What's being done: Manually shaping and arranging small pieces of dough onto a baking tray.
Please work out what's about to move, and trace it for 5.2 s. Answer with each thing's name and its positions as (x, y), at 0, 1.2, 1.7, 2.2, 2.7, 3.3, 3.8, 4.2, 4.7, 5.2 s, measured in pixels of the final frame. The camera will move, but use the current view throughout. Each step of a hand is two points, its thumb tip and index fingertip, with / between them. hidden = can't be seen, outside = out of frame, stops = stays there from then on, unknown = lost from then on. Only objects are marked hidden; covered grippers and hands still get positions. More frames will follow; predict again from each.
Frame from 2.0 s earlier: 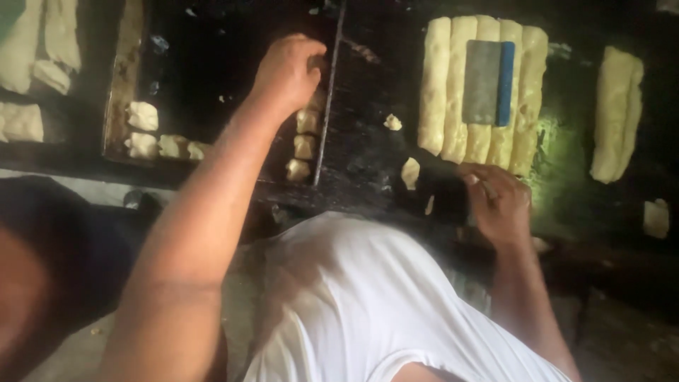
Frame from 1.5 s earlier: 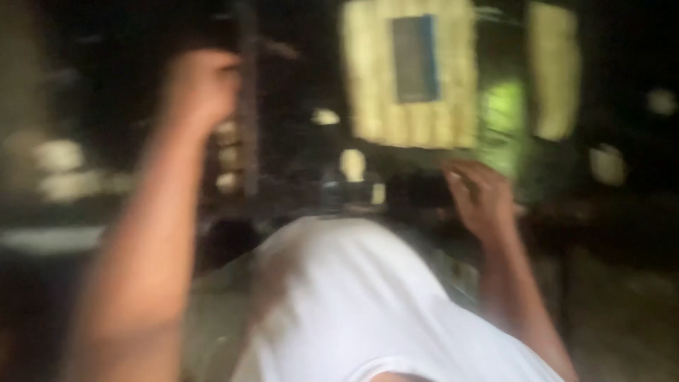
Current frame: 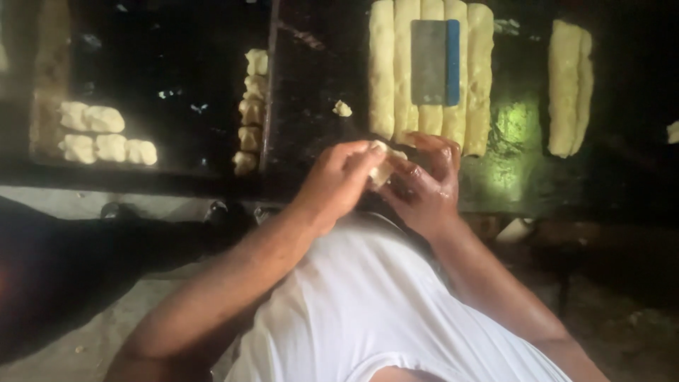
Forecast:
metal dough scraper with blue handle: (435, 63) (435, 63) (435, 63) (435, 63) (435, 63) (440, 77) (433, 64) stops
long dough strip: (478, 80) (478, 80) (478, 80) (478, 80) (478, 80) (478, 80) (478, 95) (521, 146) (487, 203) (499, 200)
small dough piece: (382, 163) (353, 147) (302, 151) (259, 66) (284, 53) (271, 38) stops
left hand: (375, 148)/(384, 151) (360, 159)/(368, 147) (289, 157)/(293, 142) (247, 97)/(239, 78) (278, 39)/(279, 31) (315, 70)/(318, 44) (378, 162)/(380, 141) (458, 148)/(479, 101) (430, 189)/(426, 188) (447, 198)/(433, 186)
right hand: (378, 182)/(389, 156) (371, 177)/(370, 159) (306, 141)/(299, 129) (282, 33)/(278, 28) (424, 122)/(417, 112) (450, 46)/(460, 29) (476, 34)/(480, 7) (527, 161)/(550, 123) (547, 222)/(557, 204) (528, 205)/(533, 192)

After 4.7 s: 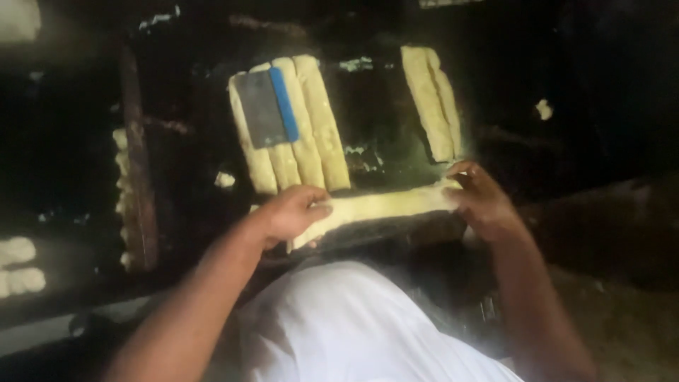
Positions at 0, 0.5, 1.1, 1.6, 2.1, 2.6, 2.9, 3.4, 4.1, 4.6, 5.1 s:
metal dough scraper with blue handle: (266, 107) (266, 107) (266, 107) (266, 107) (266, 107) (266, 107) (266, 107) (266, 107) (266, 107) (297, 117) (336, 237)
long dough strip: (382, 205) (390, 198) (442, 202) (436, 198) (445, 199) (431, 197) (426, 197) (414, 206) (374, 209) (373, 215) (373, 205)
left hand: (332, 213)/(333, 211) (349, 214)/(338, 206) (371, 216)/(367, 215) (391, 211)/(386, 217) (387, 213)/(381, 218) (370, 228)/(365, 220) (356, 234)/(351, 213) (339, 239)/(327, 226) (281, 246)/(279, 230) (301, 253)/(292, 243) (292, 244)/(291, 232)
right hand: (455, 193)/(458, 173) (432, 185)/(434, 171) (530, 168)/(525, 163) (516, 181)/(511, 179) (475, 201)/(473, 180) (424, 221)/(424, 196) (390, 237)/(390, 212) (353, 263)/(349, 231) (319, 276)/(310, 239) (300, 105)/(319, 84) (342, 226)/(355, 206)

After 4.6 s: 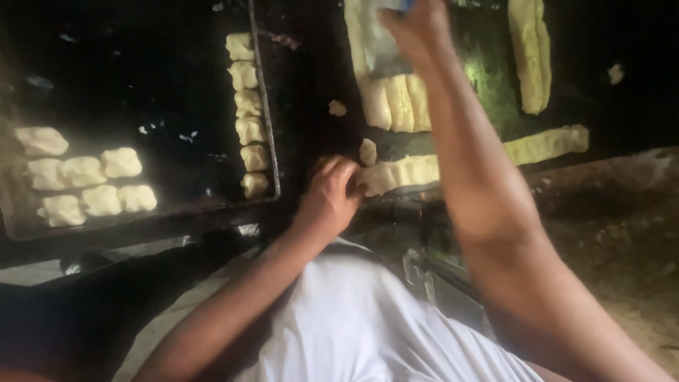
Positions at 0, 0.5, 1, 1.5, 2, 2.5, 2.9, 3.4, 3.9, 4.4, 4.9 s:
metal dough scraper with blue handle: (386, 37) (440, 173) (490, 161) (565, 145) (678, 128) (518, 30) (457, 28) stops
long dough strip: (472, 159) (474, 150) (485, 151) hidden hidden hidden hidden hidden hidden hidden hidden
small dough piece: hidden hidden (376, 177) (393, 170) (393, 170) (393, 170) (385, 167) (403, 119) (342, 130) (391, 127) (401, 139)
left hand: (364, 188)/(359, 176) (355, 177)/(358, 165) (360, 170)/(353, 163) (378, 164)/(373, 158) (382, 165)/(379, 156) (383, 175)/(378, 157) (383, 170)/(378, 149) (370, 144)/(360, 131) (346, 135)/(336, 115) (403, 139)/(403, 131) (402, 128)/(407, 120)
right hand: (383, 26)/(407, 7) (420, 168)/(433, 149) (472, 147)/(480, 134) (561, 137)/(568, 122) (663, 118)/(666, 119) (556, 22)/outside (428, 136)/(421, 107) (408, 139)/(411, 122) (380, 127)/(371, 111) (401, 121)/(401, 107) (420, 152)/(418, 136)

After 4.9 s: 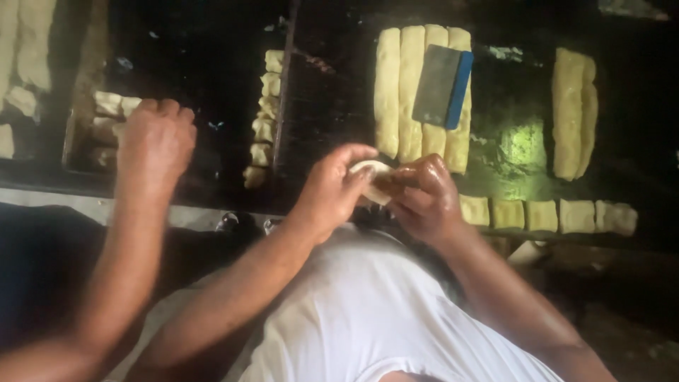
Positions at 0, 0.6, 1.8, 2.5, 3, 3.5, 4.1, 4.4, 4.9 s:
small dough piece: (373, 178) (378, 183) (362, 181) (338, 146) (328, 129) (277, 45) (283, 46) (263, 46) (263, 46)
small dough piece: (404, 207) (404, 207) (404, 207) (404, 207) (404, 207) (404, 207) (404, 207) (404, 207) (385, 226)
left hand: (370, 168)/(378, 161) (363, 195)/(353, 200) (361, 181)/(369, 173) (312, 172)/(282, 127) (251, 196)/(245, 174) (251, 208)/(246, 190) (247, 199)/(239, 184) (253, 190)/(247, 176) (349, 222)/(344, 201)
right hand: (389, 195)/(383, 178) (398, 180)/(401, 168) (372, 205)/(372, 190) (351, 143)/(347, 133) (334, 128)/(330, 118) (277, 37)/(275, 20) (299, 37)/(285, 25) (382, 117)/(382, 116) (404, 225)/(405, 214)

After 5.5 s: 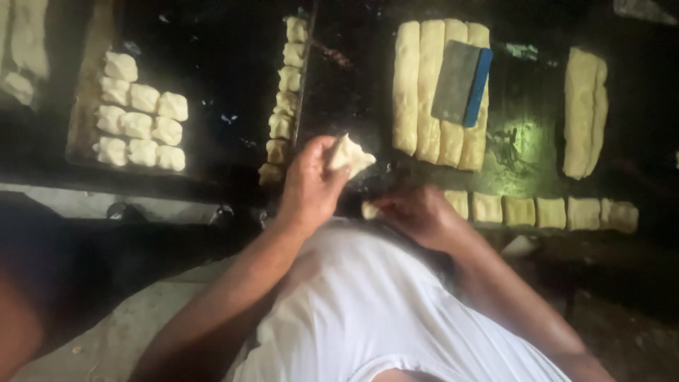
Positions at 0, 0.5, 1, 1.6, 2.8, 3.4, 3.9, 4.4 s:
small dough piece: (349, 157) (384, 173) (374, 179) (393, 191) (364, 178) (335, 128) (333, 126) (280, 9)
left hand: (346, 162)/(343, 150) (383, 186)/(381, 179) (376, 175)/(379, 164) (372, 200)/(367, 202) (368, 180)/(373, 173) (294, 177)/(283, 146) (278, 205)/(267, 202) (256, 198)/(245, 184)
right hand: (385, 213)/(377, 201) (395, 176)/(390, 161) (389, 198)/(389, 194) (415, 192)/(426, 183) (377, 208)/(380, 190) (342, 128)/(344, 119) (337, 125)/(340, 117) (278, 7)/outside

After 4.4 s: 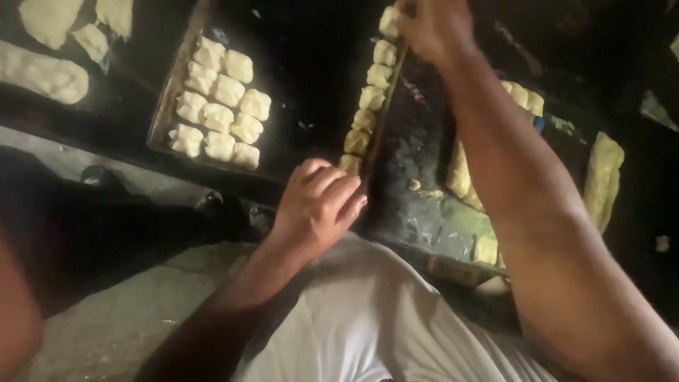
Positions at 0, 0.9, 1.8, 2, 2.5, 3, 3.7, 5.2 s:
small dough piece: (393, 21) hidden hidden hidden hidden hidden hidden (412, 22)
small dough piece: hidden hidden (425, 200) (393, 171) (408, 176) (413, 179) (424, 159) (452, 186)
tiny round dough scrap: (415, 185) (415, 185) (415, 185) (416, 180) (618, 214) (614, 187) hidden hidden
left hand: (364, 198)/(358, 183) (341, 180)/(336, 173) (421, 214)/(424, 204) (391, 186)/(389, 172) (410, 190)/(410, 163) (412, 190)/(412, 172) (422, 165)/(418, 151) (451, 203)/(460, 183)
right hand: (396, 20)/(406, 15) (443, 40)/(453, 36) (446, 215)/(447, 202) (431, 193)/(431, 183) (628, 232)/(623, 225) (620, 199)/(618, 196) (422, 194)/(420, 181) (464, 183)/(468, 181)

